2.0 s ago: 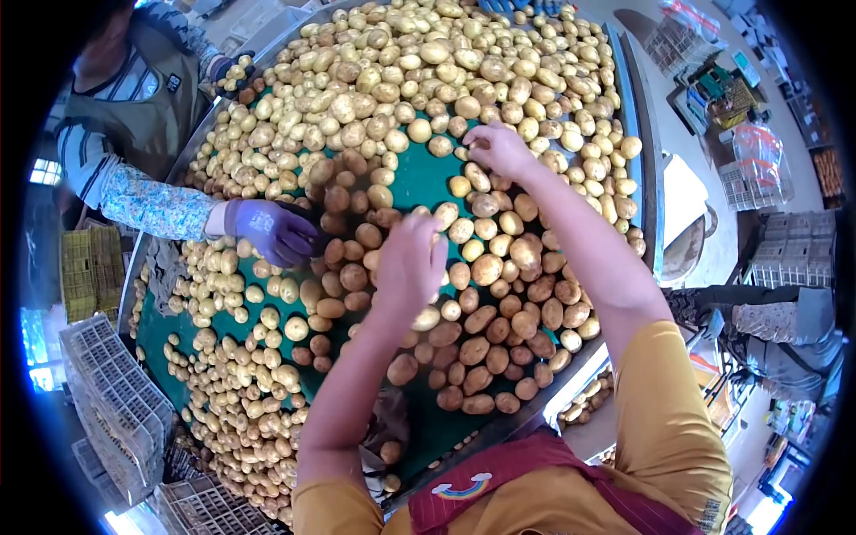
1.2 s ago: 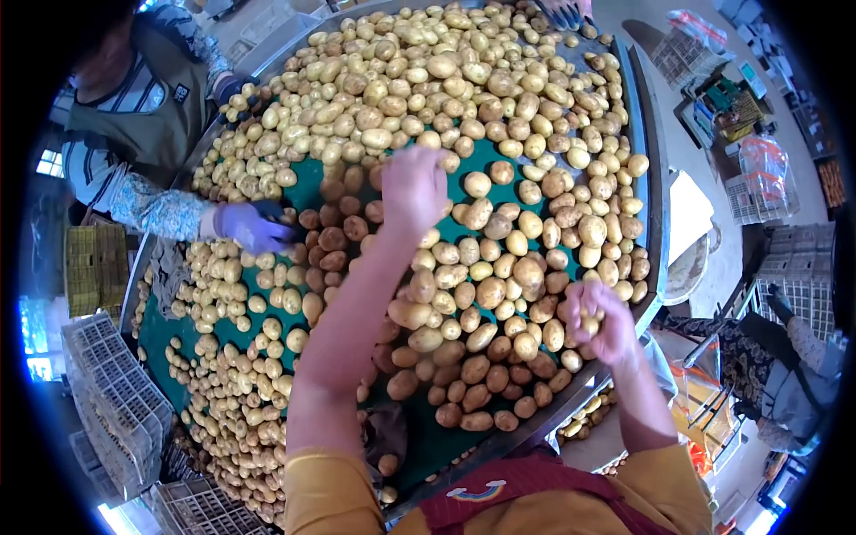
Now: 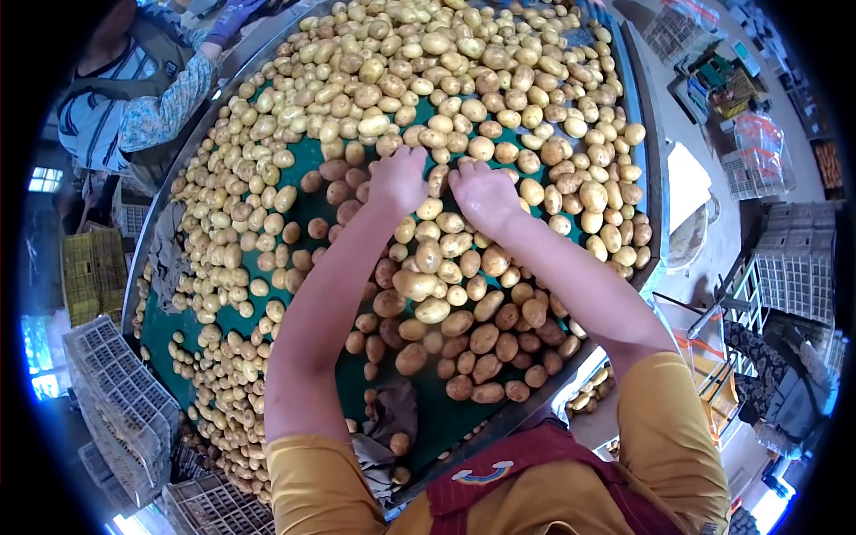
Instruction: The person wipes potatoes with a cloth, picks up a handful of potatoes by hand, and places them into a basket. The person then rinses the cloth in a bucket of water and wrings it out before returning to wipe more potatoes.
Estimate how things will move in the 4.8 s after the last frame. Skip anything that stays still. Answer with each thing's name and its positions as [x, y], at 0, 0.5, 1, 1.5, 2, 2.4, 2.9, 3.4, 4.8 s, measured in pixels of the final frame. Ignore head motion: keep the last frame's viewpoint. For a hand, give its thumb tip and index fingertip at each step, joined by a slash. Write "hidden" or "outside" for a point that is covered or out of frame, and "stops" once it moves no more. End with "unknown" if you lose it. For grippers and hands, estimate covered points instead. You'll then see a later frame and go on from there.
handful of small yellow potatoes: [556, 266] [538, 219] [608, 308] [714, 385] hidden hidden hidden hidden hidden
left hand: [418, 179]/[420, 161] [456, 157]/[458, 140] [600, 304]/[613, 278] [540, 372]/[547, 346] [496, 400]/[502, 373] [528, 339]/[545, 304] [490, 293]/[504, 274] [485, 276]/[492, 264] [495, 331]/[504, 310]
right hand: [468, 193]/[464, 185] [564, 187]/[528, 177] [633, 293]/[616, 267] [725, 397]/[729, 378] [697, 425]/[703, 425] [624, 337]/[637, 321] [530, 279]/[527, 276] [496, 204]/[490, 198] [640, 393]/[645, 386]

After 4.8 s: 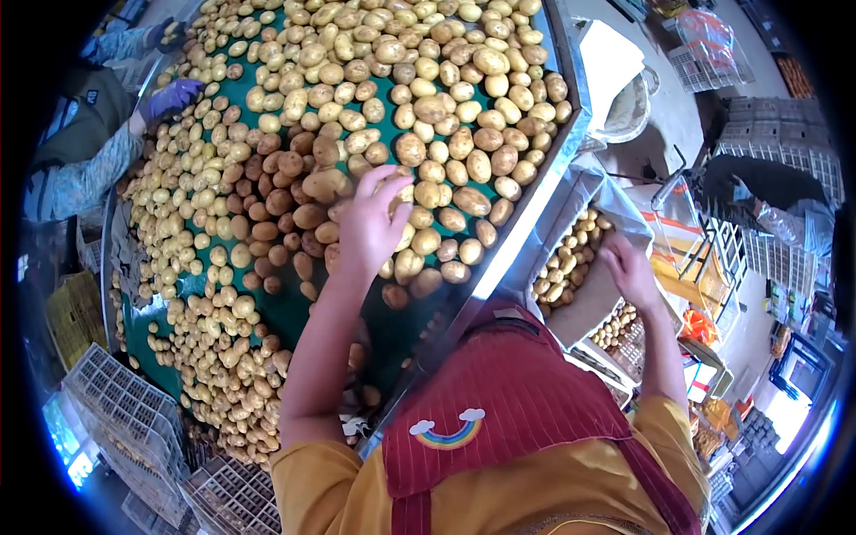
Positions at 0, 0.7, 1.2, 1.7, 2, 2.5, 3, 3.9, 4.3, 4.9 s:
small brownish potato: hidden hidden hidden [416, 268] [419, 282] [425, 289] hidden hidden hidden hidden
left hand: [409, 204]/[411, 179] [380, 226]/[382, 210] [446, 258]/[446, 243] [432, 277]/[396, 242] [442, 292]/[413, 266] [444, 301]/[419, 270] [372, 267]/[359, 248] [324, 301]/[321, 298] [307, 262]/[299, 234] [324, 262]/[353, 257]
right hand: [603, 256]/[608, 249] [431, 206]/[435, 189] [474, 193]/[472, 190] [426, 261]/[412, 255] [429, 260]/[408, 272] [436, 287]/[405, 280] [607, 309]/[611, 300] [369, 144]/[331, 151] [360, 170]/[336, 172] [358, 283]/[340, 242]

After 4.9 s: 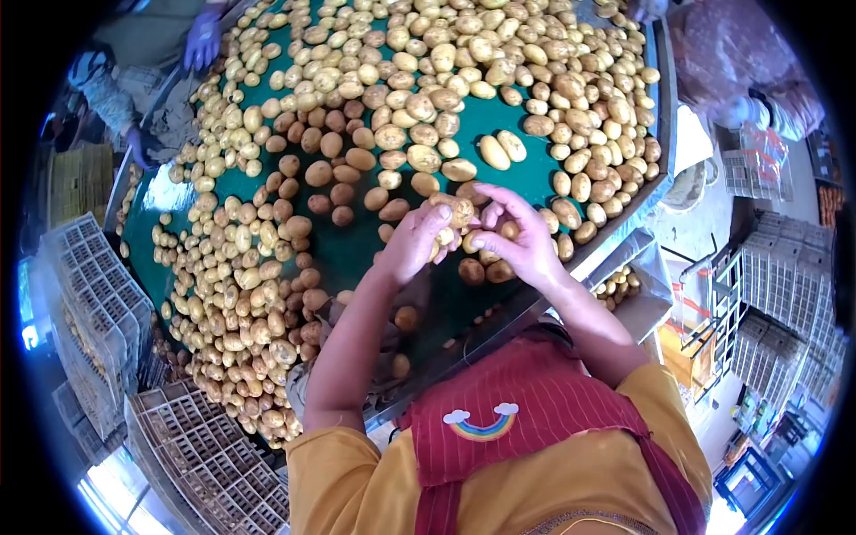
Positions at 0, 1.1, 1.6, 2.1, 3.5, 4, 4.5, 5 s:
grey-brown cloth: [374, 341] [374, 341] [374, 341] [374, 341] [374, 341] [374, 341] [444, 280] [538, 117]
handful of yellow potatoes: [461, 241] hidden [459, 251] [510, 263] [647, 320] [717, 323] hidden hidden
left hand: [450, 206]/[471, 215] [456, 253]/[451, 228] [440, 252]/[438, 222] [507, 278]/[514, 250] [628, 315]/[652, 278] [401, 343]/[406, 323] [394, 304]/[382, 280] [552, 162]/[552, 152]
right hand: [474, 240]/[476, 194] [577, 288]/[581, 272] [472, 235]/[454, 238] [526, 228]/[475, 238] [671, 319]/[667, 298] [686, 285]/[680, 271] [606, 228]/[612, 208] [598, 155]/[611, 136]

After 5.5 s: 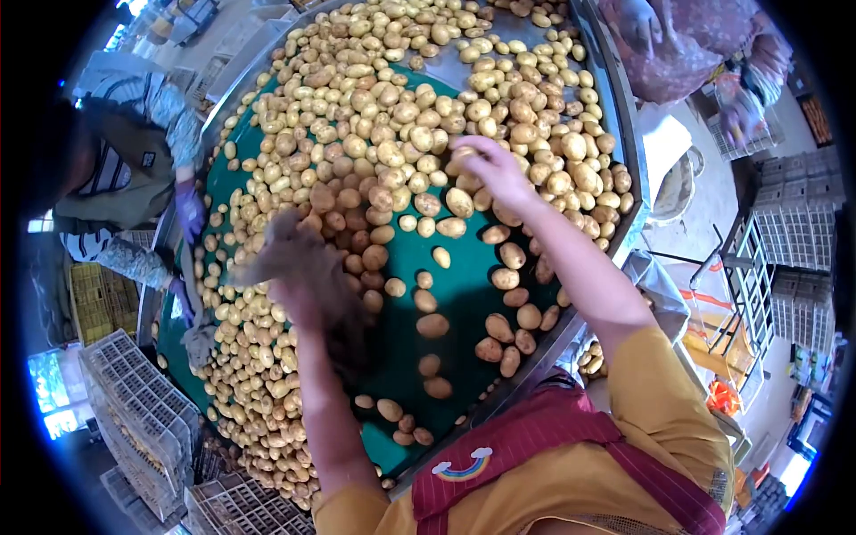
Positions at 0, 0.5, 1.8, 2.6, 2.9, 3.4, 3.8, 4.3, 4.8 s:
grey-brown cloth: [310, 274] [389, 194] [437, 307] [406, 388] [408, 394] [425, 398] [496, 415] stops
handful of yellow-brown potatoes: hidden hidden hidden hidden hidden [501, 234] [623, 248] [573, 290] [611, 308]
left hand: [311, 263]/[301, 241] [410, 191]/[408, 170] [348, 299]/[370, 273] [369, 397]/[381, 394] [384, 401]/[393, 410] [436, 407]/[429, 398] [482, 279]/[499, 264] [532, 307]/[526, 280] [542, 203]/[549, 196]
right hand: [465, 162]/[456, 151] [495, 216]/[493, 210] [764, 373]/[779, 377] [457, 252]/[437, 247] [466, 237]/[443, 232] [495, 244]/[478, 219] [660, 228]/[634, 226] [604, 251]/[560, 244] [643, 287]/[614, 275]

